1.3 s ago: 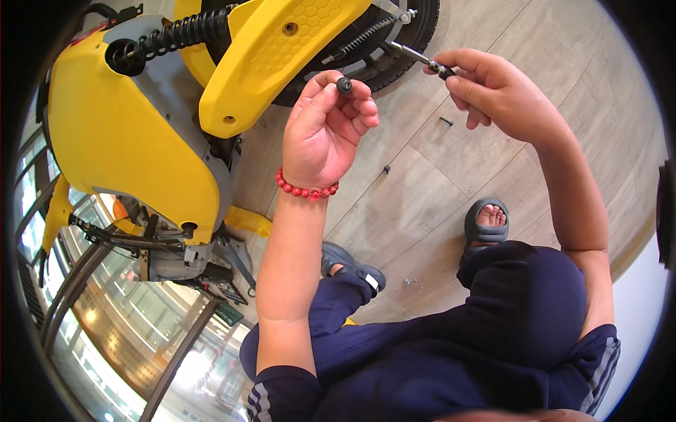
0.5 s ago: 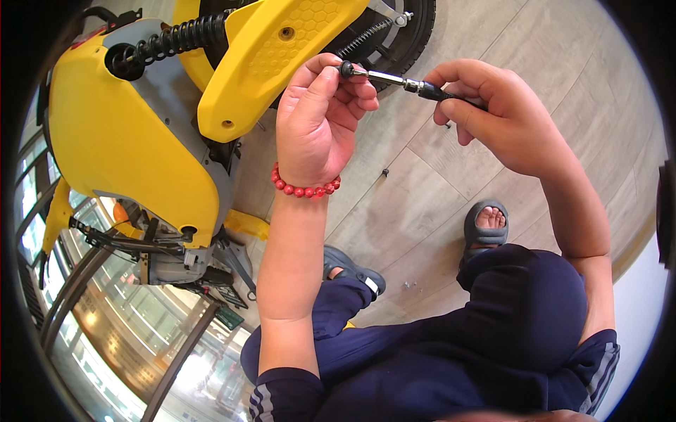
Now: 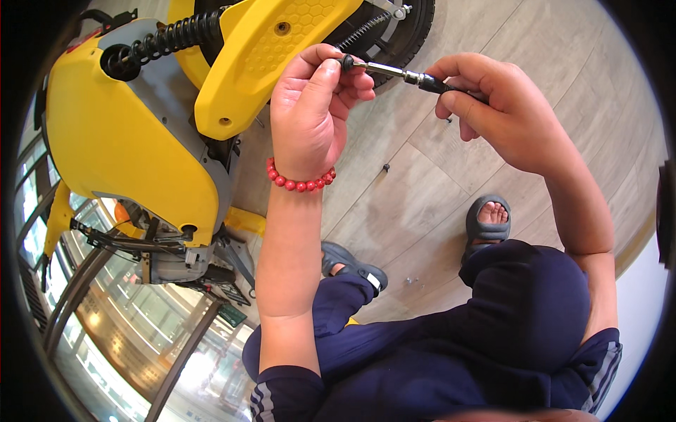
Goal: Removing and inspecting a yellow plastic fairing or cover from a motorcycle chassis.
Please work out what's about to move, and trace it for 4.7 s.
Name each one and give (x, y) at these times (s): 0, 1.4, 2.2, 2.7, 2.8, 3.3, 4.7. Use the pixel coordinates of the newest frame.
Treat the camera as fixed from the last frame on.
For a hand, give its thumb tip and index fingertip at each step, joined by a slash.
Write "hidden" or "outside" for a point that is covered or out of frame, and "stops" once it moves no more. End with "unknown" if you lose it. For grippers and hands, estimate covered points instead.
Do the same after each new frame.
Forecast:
black-handled screwdriver: (425, 81) (428, 62) (405, 1) outside outside outside outside
black screw with round head: hidden (353, 30) outside outside outside outside outside
right hand: (453, 99)/(433, 84) (451, 86)/(433, 60) (440, 28)/(428, 11) outside outside outside outside

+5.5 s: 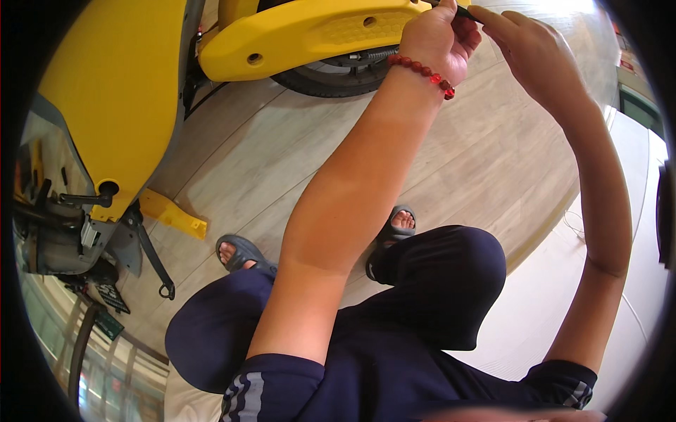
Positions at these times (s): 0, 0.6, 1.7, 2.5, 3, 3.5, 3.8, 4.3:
right hand: (494, 37)/(494, 36) (485, 23)/(487, 24) (505, 9)/(494, 18) (489, 3)/(491, 6) (506, 7)/(494, 3) (491, 46)/(483, 49) (506, 9)/outside (508, 29)/(488, 5)

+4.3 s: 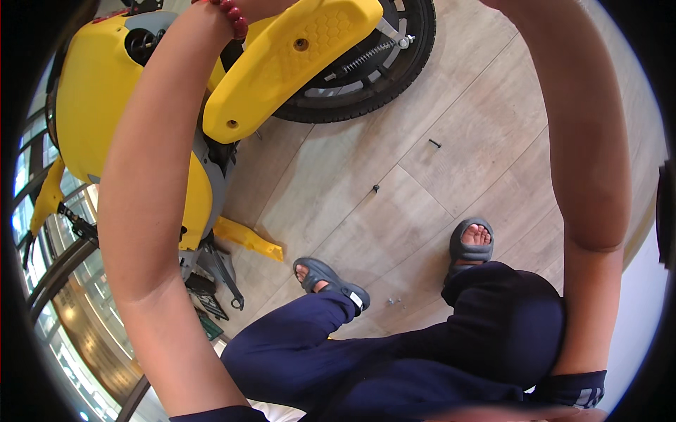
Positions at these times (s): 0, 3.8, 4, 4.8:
yellow honeycomb-patterned plastic cover: (285, 60) (285, 60) (285, 60) (299, 58)

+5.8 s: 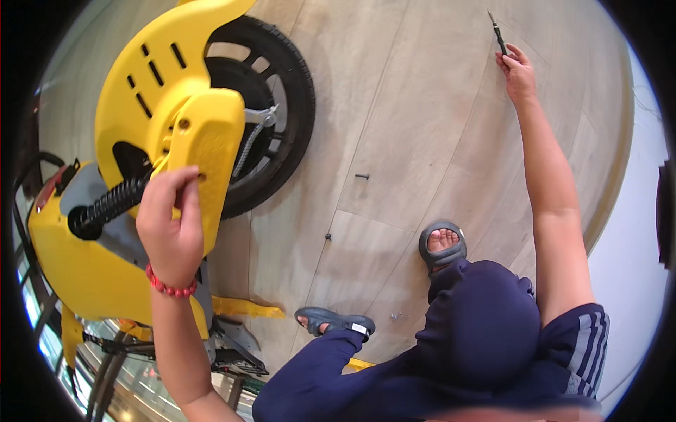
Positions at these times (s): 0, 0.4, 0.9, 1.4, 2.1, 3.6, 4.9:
black-handled screwdriver: (499, 36) (500, 55) stops
yellow honeycomb-patterned plastic cover: (206, 169) (185, 178) (208, 172) (216, 165) (221, 197) (205, 156) (202, 154)
left hand: (189, 182)/(191, 173) (168, 216)/(170, 205) (198, 230)/(176, 205) (222, 213)/(161, 186) (226, 246)/(170, 222) (212, 218)/(152, 182) (209, 215)/(152, 177)
right hand: (507, 51)/(507, 43) (521, 53)/(523, 47) (548, 58)/(549, 56) (306, 62)/(287, 50) (220, 73)/(223, 82) (215, 80)/(217, 94) (212, 87)/(228, 104)

